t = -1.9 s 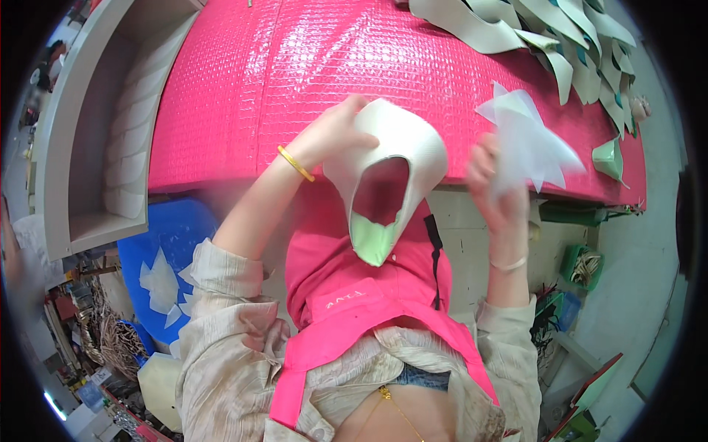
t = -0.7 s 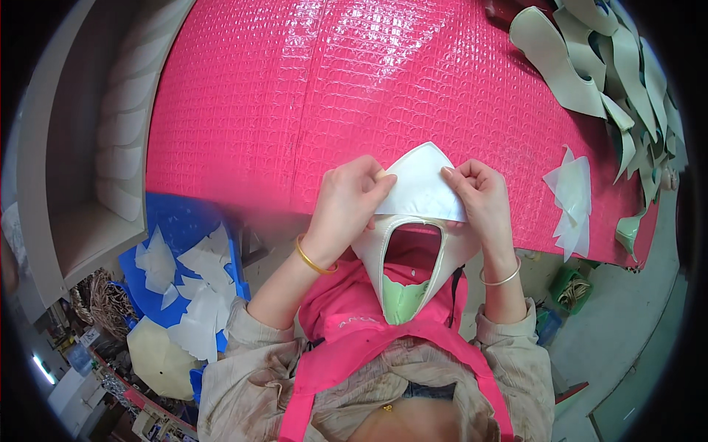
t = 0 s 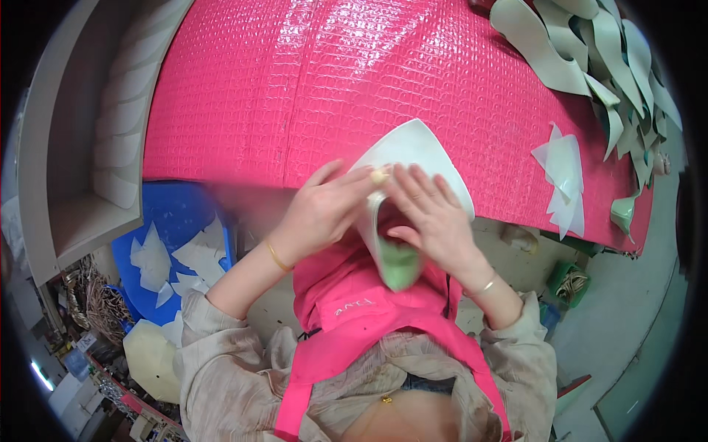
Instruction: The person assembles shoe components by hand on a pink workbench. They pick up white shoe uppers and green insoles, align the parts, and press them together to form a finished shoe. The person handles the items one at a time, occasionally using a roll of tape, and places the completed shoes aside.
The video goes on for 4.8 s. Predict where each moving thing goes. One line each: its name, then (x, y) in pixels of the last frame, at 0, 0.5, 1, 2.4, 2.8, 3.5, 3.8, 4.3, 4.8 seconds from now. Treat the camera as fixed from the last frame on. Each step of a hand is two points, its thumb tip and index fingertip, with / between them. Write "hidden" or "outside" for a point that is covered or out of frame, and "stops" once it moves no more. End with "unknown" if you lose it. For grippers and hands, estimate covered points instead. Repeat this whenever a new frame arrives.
white shoe upper with green lining: (407, 199) (411, 171) (367, 66) (367, 66) (367, 66) (367, 66) (367, 66) (367, 66) (408, 79)
translucent triangular toe piece: (418, 160) (410, 130) (370, 25) (370, 25) (370, 25) (370, 25) (370, 25) (370, 25) (393, 27)
long curved white strip: hidden hidden hidden outside outside (513, 132) (524, 130) (523, 125) (540, 119)
left hand: (352, 196)/(371, 171) (260, 163)/(256, 132) (181, 8)/outside unknown
right hand: (396, 230)/(391, 182) (465, 149)/(477, 126) (458, 47)/(452, 20) outside outside (530, 141)/(526, 117) (542, 143)/(539, 124) (548, 148)/(537, 123) (539, 141)/(558, 108)

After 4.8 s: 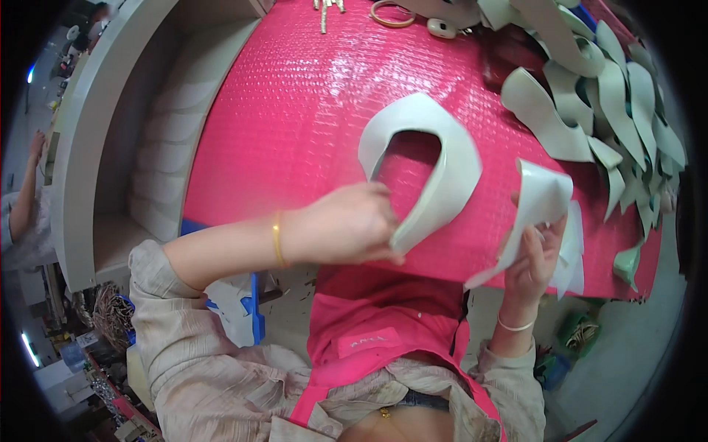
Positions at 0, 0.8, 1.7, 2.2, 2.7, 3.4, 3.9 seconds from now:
white shoe upper with green lining: (426, 166) (470, 139) (488, 162) (535, 99) (463, 147) (440, 174) (468, 171)
long curved white strip: (535, 204) (535, 183) (552, 146) (540, 128) (490, 220) (446, 203) (482, 204)
left hand: (389, 258)/(387, 234) (462, 161)/(505, 173) (574, 75)/(571, 127) (567, 118)/(556, 102) (451, 236)/(460, 220) (449, 222)/(444, 173) (444, 254)/(444, 239)
right hand: (531, 227)/(554, 191) (526, 207)/(573, 152) (516, 193)/(575, 157) (503, 186)/(507, 165) (529, 216)/(535, 206) (475, 142)/(505, 133) (530, 144)/(513, 147)

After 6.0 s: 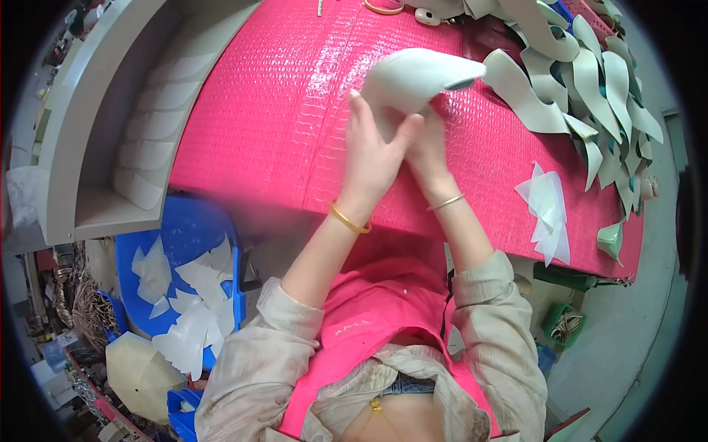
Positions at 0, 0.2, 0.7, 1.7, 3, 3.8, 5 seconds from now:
white shoe upper with green lining: (412, 83) (401, 91) (409, 89) (463, 49) (465, 148) (507, 91) (411, 141)
long curved white strip: (415, 77) (386, 47) hidden hidden hidden hidden hidden
left hand: (404, 118)/(359, 94) (359, 76)/(337, 67) (335, 33)/(394, 30) (478, 71)/(483, 72) (452, 179)/(467, 154) (469, 110)/(463, 108) (430, 204)/(436, 178)
right hand: (392, 119)/(397, 99) (451, 82)/(471, 69) (490, 84)/(494, 88) (556, 65)/(515, 53) (464, 168)/(458, 150) (514, 117)/(503, 107) (451, 172)/(453, 158)

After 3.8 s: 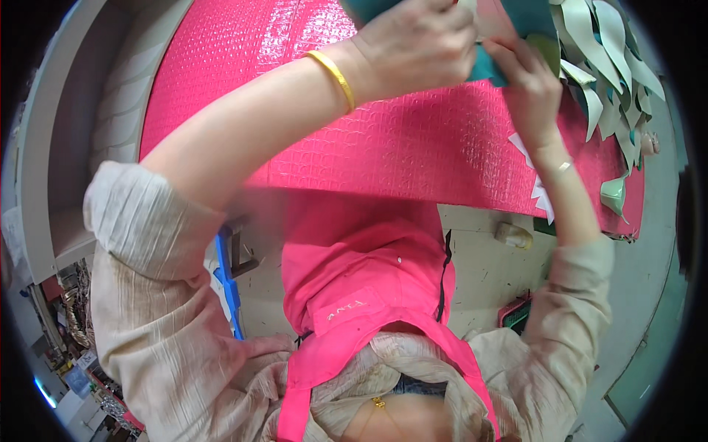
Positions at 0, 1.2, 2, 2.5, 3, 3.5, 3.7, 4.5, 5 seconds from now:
white shoe upper with green lining: (492, 28) (385, 95) (398, 85) (483, 74) (477, 80) (509, 80) (437, 93) (424, 96) (427, 95)
left hand: (449, 51)/(440, 49) (414, 163)/(418, 134) (463, 154)/(467, 126) (456, 150)/(453, 150) (469, 150)/(476, 131) (448, 148)/(444, 144) (387, 184)/(385, 173) (426, 177)/(433, 149) (444, 171)/(448, 141)
right hand: (504, 59)/(490, 47) (436, 126)/(437, 110) (464, 110)/(454, 96) (493, 128)/(488, 117) (489, 112)/(488, 102) (518, 127)/(513, 119) (447, 143)/(435, 121) (443, 135)/(424, 112) (455, 127)/(442, 112)

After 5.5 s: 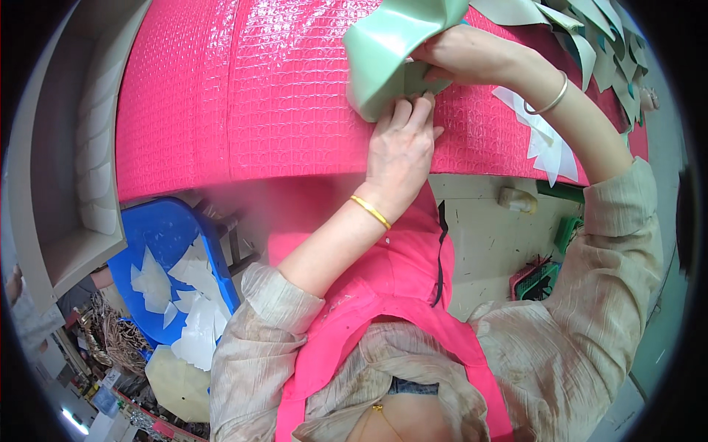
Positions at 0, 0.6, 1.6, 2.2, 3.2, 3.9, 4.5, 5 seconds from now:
white shoe upper with green lining: (398, 55) (401, 56) (385, 56) (388, 65) (416, 72) (373, 69) (396, 93) (401, 96)
left hand: (436, 132)/(431, 98) (447, 114)/(442, 84) (341, 130)/(339, 120) (378, 163)/(385, 135) (437, 167)/(428, 121) (384, 136)/(397, 124) (362, 16)/(339, 31) (392, 97)/(374, 74)
right hand: (434, 73)/(423, 57) (441, 52)/(426, 42) (395, 132)/(376, 88) (458, 125)/(444, 110) (474, 146)/(476, 143) (404, 37)/outside (449, 100)/(447, 90) (426, 72)/(415, 64)

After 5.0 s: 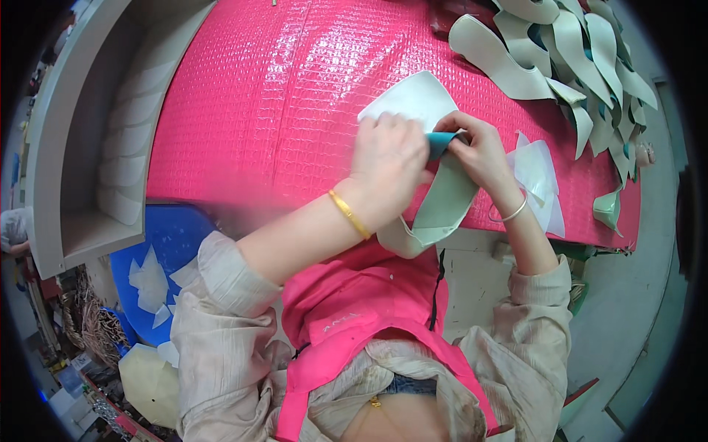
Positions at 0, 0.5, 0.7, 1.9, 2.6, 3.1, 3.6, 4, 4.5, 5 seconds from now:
white shoe upper with green lining: (426, 160) (423, 203) (414, 177) (405, 189) (413, 184) (417, 180) (438, 177) (439, 182) (447, 181) (433, 208)
translucent triangular toe piece: (412, 99) (417, 146) hidden hidden hidden hidden hidden hidden hidden hidden
left hand: (420, 161)/(410, 141) (389, 194)/(394, 189) (376, 131)/(370, 116) (387, 201)/(382, 170) (390, 175)/(391, 151) (408, 175)/(411, 150) (461, 230)/(455, 217) (426, 190)/(430, 167) (436, 179)/(432, 170) (479, 168)/(480, 162)
right hand: (448, 141)/(441, 133) (443, 180)/(434, 166) (448, 142)/(449, 131) (377, 145)/(375, 130) (409, 140)/(408, 120) (410, 123)/(425, 120) (437, 151)/(431, 138) (441, 145)/(441, 135) (467, 162)/(474, 147) (468, 198)/(468, 186)

